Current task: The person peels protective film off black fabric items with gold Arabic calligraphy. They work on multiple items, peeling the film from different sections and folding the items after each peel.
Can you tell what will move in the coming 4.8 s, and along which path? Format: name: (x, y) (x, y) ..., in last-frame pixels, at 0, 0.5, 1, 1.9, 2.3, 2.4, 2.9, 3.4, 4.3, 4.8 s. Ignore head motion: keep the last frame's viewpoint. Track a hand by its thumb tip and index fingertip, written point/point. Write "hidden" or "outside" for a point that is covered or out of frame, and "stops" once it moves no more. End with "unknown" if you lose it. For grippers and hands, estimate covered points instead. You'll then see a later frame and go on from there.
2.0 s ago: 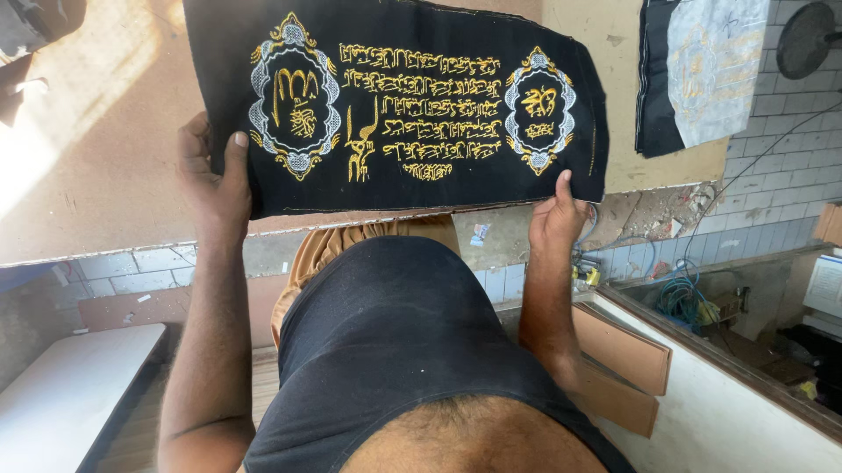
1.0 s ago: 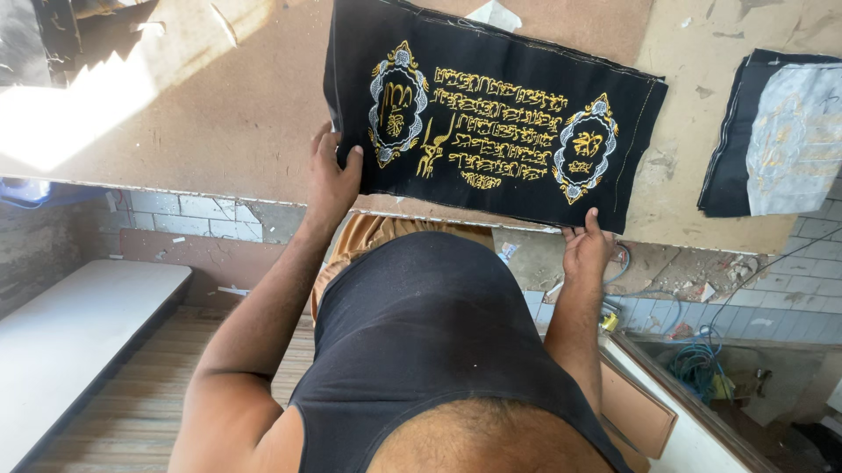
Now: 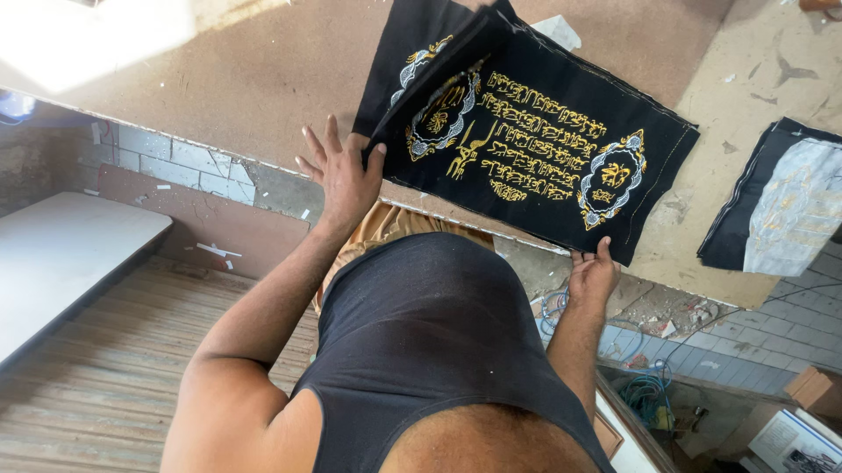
stack of black cloths with gold calligraphy: (524, 131) (521, 135) (501, 137) (495, 145) (496, 134) (498, 129) (486, 108) (469, 118) (516, 123) (523, 134)
black cloth with gold calligraphy: hidden hidden hidden hidden hidden hidden (496, 111) (477, 123) (525, 126) (533, 137)
left hand: (385, 154)/(372, 154) (368, 139)/(355, 137) (379, 146)/(350, 130) (428, 148)/(416, 143) (419, 140)/(412, 127) (418, 143)/(411, 127) (411, 120)/(432, 128) (416, 117)/(410, 117) (446, 127)/(441, 95) (456, 163)/(450, 131)
right hand: (607, 239)/(604, 233) (607, 240)/(605, 233) (626, 244)/(646, 250) (652, 245)/(650, 240) (650, 232)/(652, 221) (663, 230)/(671, 214) (456, 231)/(484, 171) (526, 163)/(533, 163) (468, 187)/(472, 176) (476, 181)/(478, 180)

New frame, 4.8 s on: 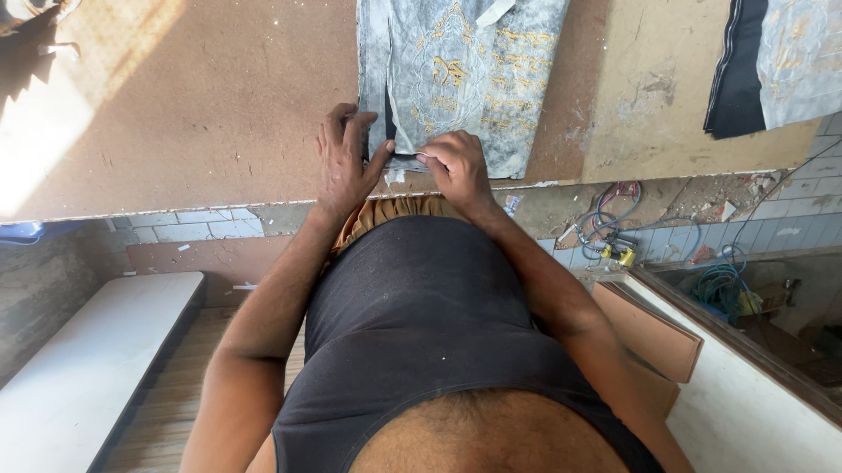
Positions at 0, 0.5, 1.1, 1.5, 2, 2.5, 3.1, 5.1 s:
torn white backing film: (424, 145) (450, 114) (460, 107) (609, 88) (587, 115) (602, 140) (418, 142) hidden
left hand: (390, 145)/(370, 115) (401, 155)/(375, 101) (452, 157)/(438, 131) (453, 154)/(440, 124) (456, 156)/(437, 120) (452, 156)/(430, 117) (414, 125)/(389, 113) (462, 40)/(438, 3)
right hand: (418, 156)/(420, 154) (458, 107)/(464, 122) (487, 85)/(495, 84) (596, 84)/(634, 66) (629, 106)/(640, 102) (610, 162)/(611, 154) (418, 111)/(439, 82) unknown

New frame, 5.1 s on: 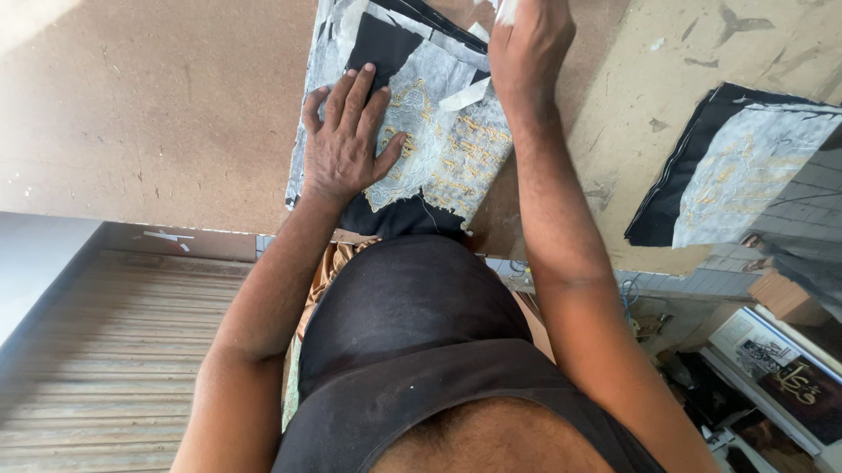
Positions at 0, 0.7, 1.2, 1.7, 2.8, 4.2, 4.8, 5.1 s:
torn white backing film: hidden (659, 120) (509, 89) (551, 108) (680, 148) hidden hidden hidden
left hand: (403, 134)/(381, 93) (445, 133)/(384, 46) (453, 139)/(393, 45) (452, 136)/(393, 44) (446, 137)/(393, 39) (440, 166)/(386, 89) (462, 137)/(417, 49) (395, 157)/(392, 103)

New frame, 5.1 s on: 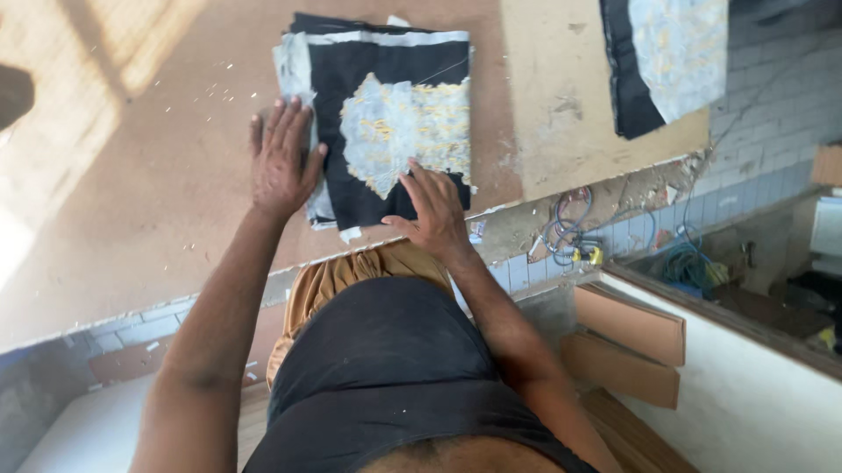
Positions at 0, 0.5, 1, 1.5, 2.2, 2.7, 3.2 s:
black cloth with gold calligraphy: (395, 131) (388, 129) (518, 100) (499, 118) (499, 130) (496, 156) (496, 156)
torn white backing film: hidden hidden (401, 204) (401, 204) (401, 204) (381, 195) (416, 151)
left hand: (324, 149)/(304, 109) (304, 225)/(276, 177) (311, 223)/(282, 175) (311, 194)/(272, 167) (316, 192)/(286, 170) (355, 162)/(322, 112) (367, 168)/(326, 111)
right hand: (388, 218)/(406, 172) (388, 182)/(391, 181) (582, 148)/(574, 155) (563, 179)/(565, 174) (531, 169)/(546, 157) (365, 203)/(378, 189) (405, 162)/(430, 147)

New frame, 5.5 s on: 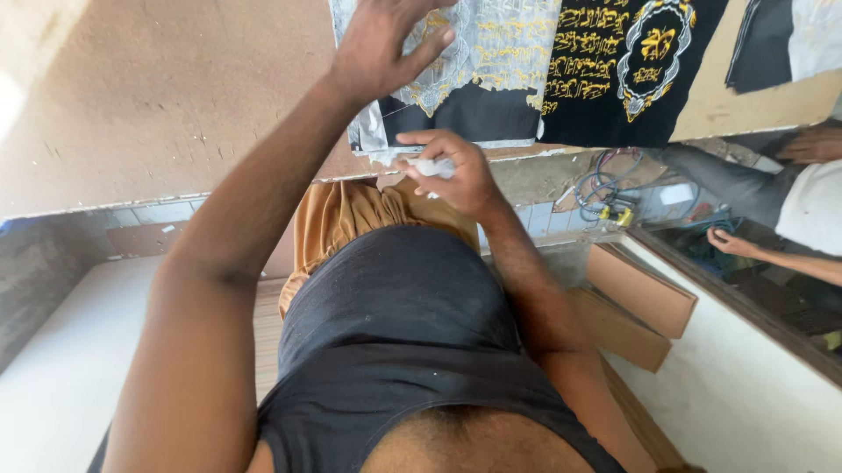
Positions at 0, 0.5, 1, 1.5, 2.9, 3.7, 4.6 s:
torn white backing film: (432, 167) (357, 112) (273, 50) (257, 49) (232, 21) stops
left hand: (449, 34)/(446, 5) (377, 177)/(370, 147) (368, 154)/(360, 153) (327, 128)/(313, 124) (334, 123)/(332, 151) (340, 127)/(337, 156) (346, 121)/(339, 154)
right hand: (411, 169)/(416, 158) (346, 94)/(309, 100) (265, 47)/(266, 40) (265, 46)/(265, 35) outside (312, 82)/(290, 20) (314, 49)/(315, 27)

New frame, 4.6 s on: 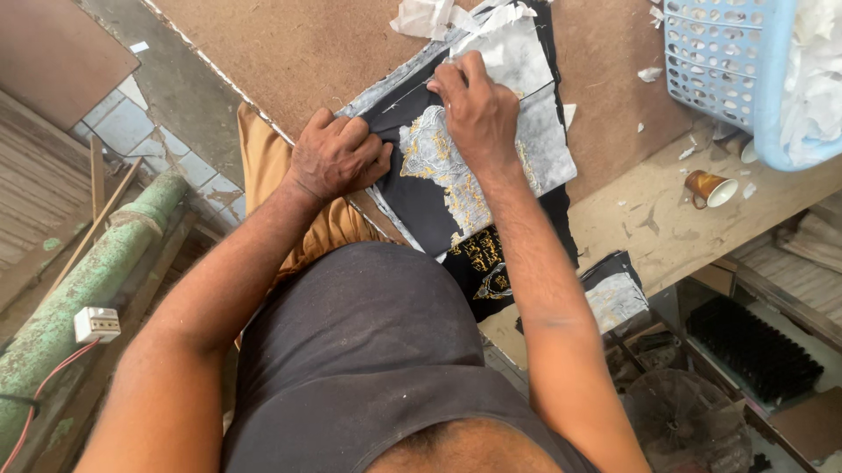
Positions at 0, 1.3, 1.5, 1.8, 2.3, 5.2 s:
crumpled white backing film: (493, 50) (564, 22) (619, 27) (507, 68) hidden (529, 88)
left hand: (387, 146)/(357, 159) (383, 137)/(355, 154) (382, 138)/(355, 154) (396, 116)/(379, 99) (404, 115)/(399, 67) (370, 86)/(376, 34)
right hand: (422, 84)/(443, 80) (579, 11)/(595, 7) (643, 13)/(648, 15) (486, 49)/(509, 26) unknown

